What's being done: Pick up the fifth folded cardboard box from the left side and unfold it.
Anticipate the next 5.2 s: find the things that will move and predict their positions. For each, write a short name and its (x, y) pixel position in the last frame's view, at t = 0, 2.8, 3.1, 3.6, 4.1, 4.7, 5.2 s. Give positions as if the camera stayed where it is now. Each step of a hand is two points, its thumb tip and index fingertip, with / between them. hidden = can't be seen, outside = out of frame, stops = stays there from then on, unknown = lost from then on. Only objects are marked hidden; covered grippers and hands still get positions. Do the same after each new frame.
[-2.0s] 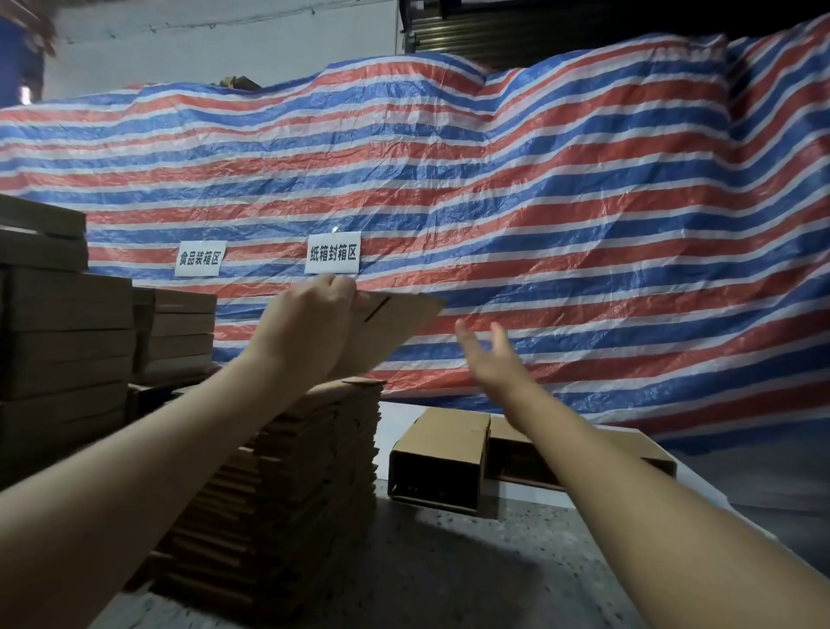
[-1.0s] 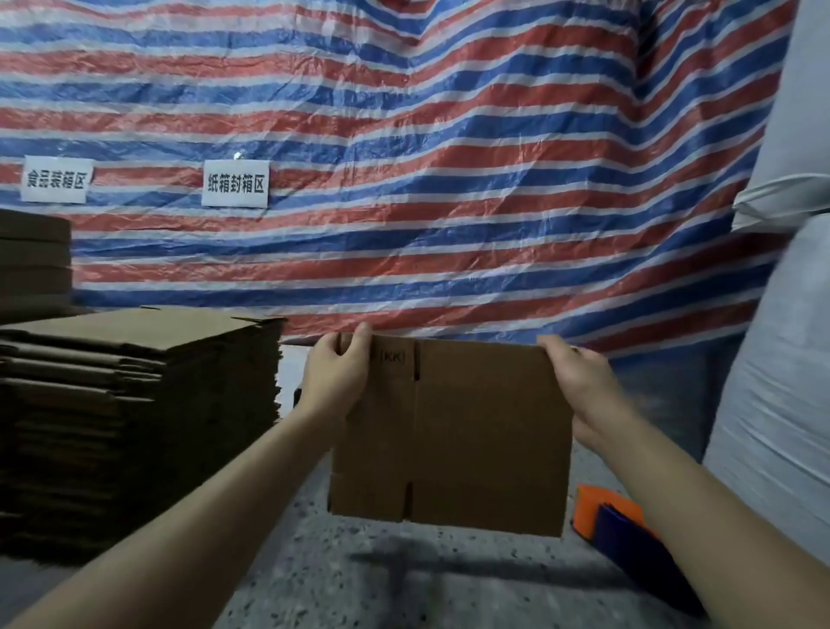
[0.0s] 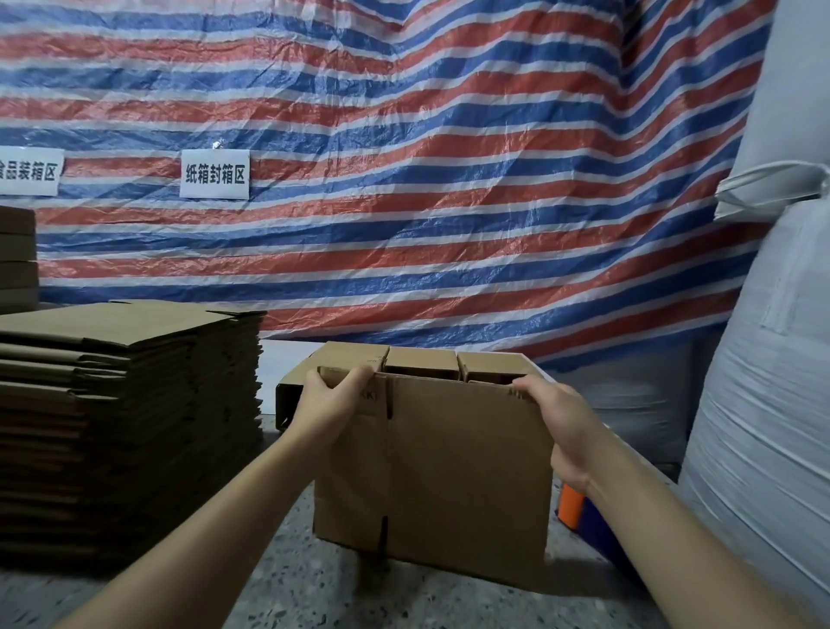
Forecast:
brown cardboard box: (434, 477) (443, 461) (443, 462) (446, 461) (445, 472) stops
left hand: (371, 358)/(348, 374) (389, 412)/(383, 390) (364, 366)/(392, 408) (397, 390)/(389, 414) (399, 401)/(367, 356) (399, 409)/(390, 410) (454, 387)/(446, 367)
right hand: (512, 379)/(495, 396) (486, 417)/(474, 419) (485, 415)/(474, 418) (481, 421)/(475, 416) (492, 405)/(486, 373) (495, 408)/(483, 422) (491, 412)/(490, 427)

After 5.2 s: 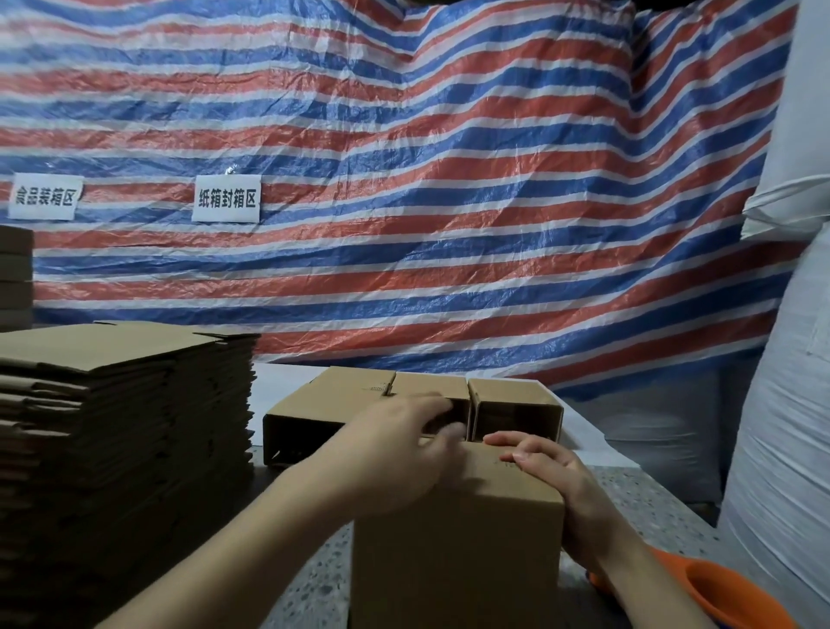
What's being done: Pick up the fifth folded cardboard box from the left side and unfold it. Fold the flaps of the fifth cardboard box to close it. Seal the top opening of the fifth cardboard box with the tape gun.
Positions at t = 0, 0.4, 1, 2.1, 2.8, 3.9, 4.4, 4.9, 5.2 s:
brown cardboard box: (458, 534) (472, 549) (458, 568) (460, 561) (454, 548) stops
orange and blue tape gun: (713, 593) (713, 593) outside (562, 352) (498, 394) (498, 395) (570, 406) (554, 388) (539, 405)
left hand: (464, 424)/(455, 399) (506, 499)/(489, 441) (503, 496)/(484, 442) (502, 500)/(473, 430) (395, 319)/(432, 369) (424, 371)/(426, 386) (426, 389)/(433, 400) (379, 386)/(387, 390) (368, 377)/(383, 388)
right hand: (509, 455)/(508, 473) (508, 451)/(494, 465) (604, 561)/(647, 547) (563, 287)/(546, 338) (479, 334)/(489, 371) (477, 331)/(490, 373) (513, 355)/(546, 377) (510, 338)/(528, 360) (496, 359)/(527, 383)

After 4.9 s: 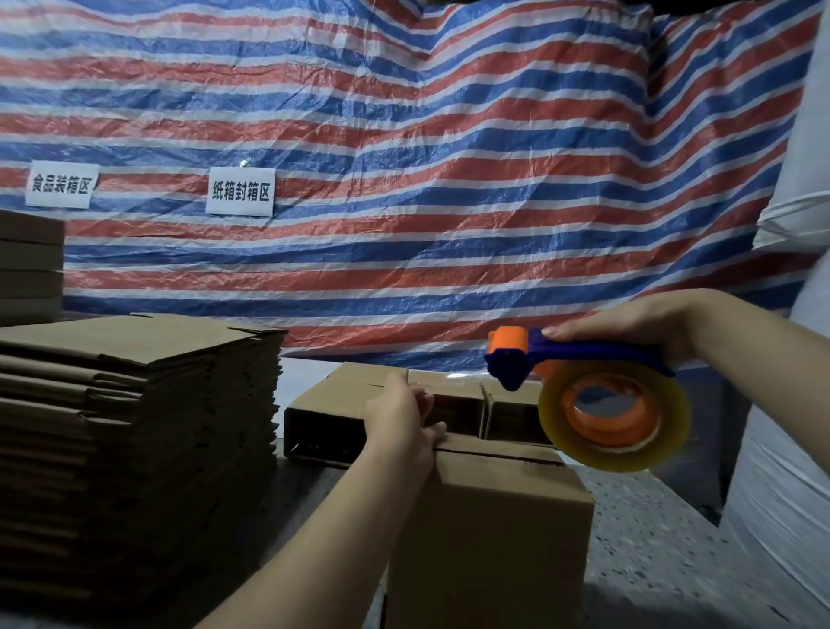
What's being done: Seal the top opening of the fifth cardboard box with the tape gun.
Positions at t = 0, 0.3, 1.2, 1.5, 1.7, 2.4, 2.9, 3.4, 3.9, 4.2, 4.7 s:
brown cardboard box: (490, 537) (490, 537) (490, 537) (490, 537) (490, 537) (490, 537) (490, 537) (487, 545) (492, 549) stops
orange and blue tape gun: (597, 396) (578, 411) (560, 419) (557, 420) (557, 421) (551, 429) (547, 423) (548, 425) (639, 434) (654, 460) (656, 461)
left hand: (410, 385)/(420, 389) (400, 377)/(415, 387) (392, 425)/(389, 443) (394, 427)/(384, 451) (394, 437)/(383, 457) (405, 441)/(415, 471) (397, 459)/(394, 492) (413, 432)/(407, 410) (415, 437)/(409, 412) (416, 423)/(415, 416) (469, 438)/(464, 437)
right hand: (545, 345)/(555, 365) (531, 364)/(553, 386) (498, 380)/(531, 389) (497, 381)/(528, 391) (495, 383)/(525, 393) (493, 380)/(525, 396) (495, 385)/(522, 395) (491, 384)/(521, 396) (566, 402)/(602, 407) (568, 425)/(603, 434) (572, 421)/(599, 430)

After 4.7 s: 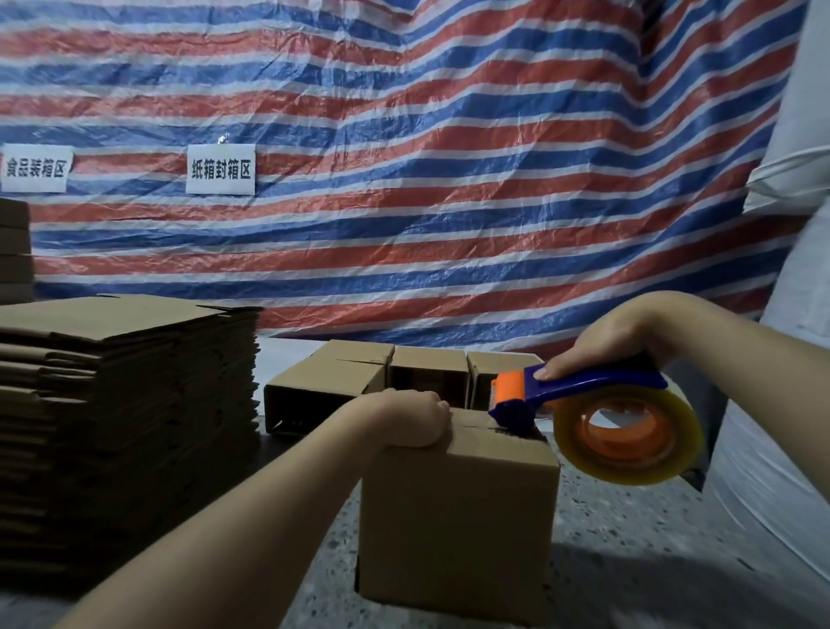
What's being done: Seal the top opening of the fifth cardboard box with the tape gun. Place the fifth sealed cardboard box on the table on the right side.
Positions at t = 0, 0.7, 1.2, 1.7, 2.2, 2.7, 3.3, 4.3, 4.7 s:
orange and blue tape gun: (604, 418) (689, 430) (727, 438) (721, 517) (657, 545) (757, 601) stops
left hand: (441, 406)/(438, 406) (497, 377)/(487, 395) (510, 411)/(501, 411) (510, 409)/(503, 411) (514, 411)/(506, 414) (520, 411)/(507, 421) (518, 410)/(505, 422) (471, 364)/(477, 359) (388, 373)/(351, 447)
right hand: (539, 386)/(571, 394) (583, 403)/(626, 414) (617, 397)/(649, 423) (629, 517)/(672, 495) (592, 543)/(651, 550) (551, 388)/(549, 421) (542, 422)/(490, 454) (545, 400)/(486, 434) (535, 387)/(541, 473)

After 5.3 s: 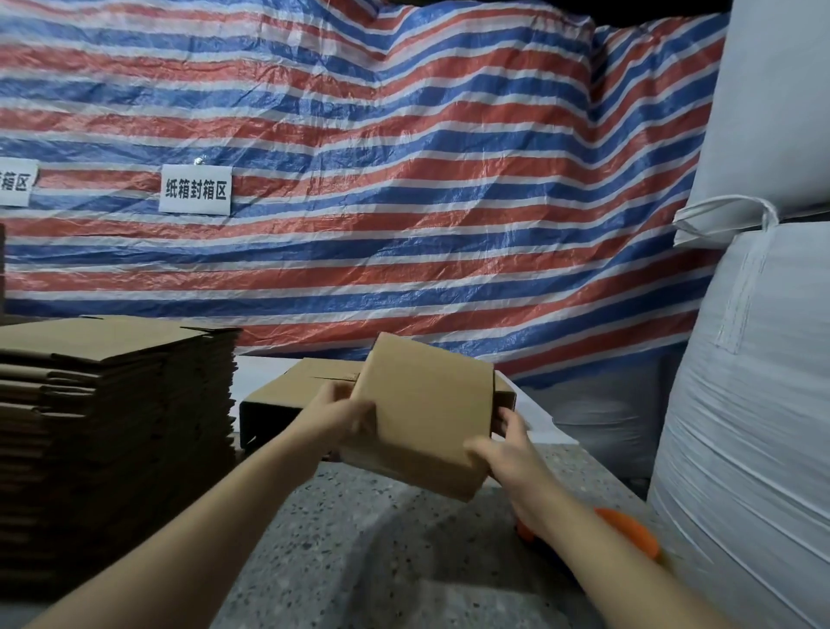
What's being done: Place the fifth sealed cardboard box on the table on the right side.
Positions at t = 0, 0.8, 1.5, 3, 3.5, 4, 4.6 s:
brown cardboard box: (421, 415) (411, 470) (411, 406) (388, 401) (388, 392) (359, 413) (359, 413)
left hand: (372, 398)/(359, 391) (357, 380)/(350, 441) (345, 404)/(365, 393) (350, 416)/(335, 439) (357, 402)/(343, 431) (377, 384)/(355, 426) (228, 316)/(191, 324)
right hand: (462, 443)/(488, 409) (464, 378)/(470, 431) (468, 414)/(466, 389) (432, 425)/(427, 405) (425, 417)/(453, 398) (450, 392)/(448, 406) (400, 415)/(407, 429)

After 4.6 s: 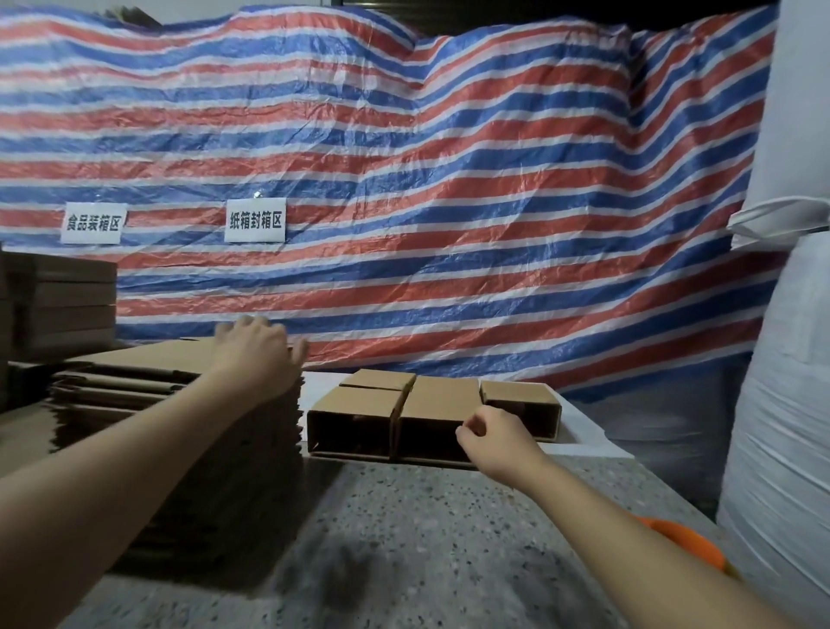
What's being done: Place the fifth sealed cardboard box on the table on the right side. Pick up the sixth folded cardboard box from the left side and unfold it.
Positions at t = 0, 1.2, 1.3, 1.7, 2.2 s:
brown cardboard box: (175, 355) (376, 321) (414, 334) (452, 389) (466, 502)
left hand: (306, 336)/(274, 343) (378, 227)/(351, 250) (406, 232)/(377, 253) (411, 279)/(383, 285) (403, 390)/(395, 410)
right hand: (456, 424)/(463, 437) (496, 240)/(490, 267) (529, 230)/(511, 259) (546, 293)/(536, 316) (541, 411)/(540, 435)

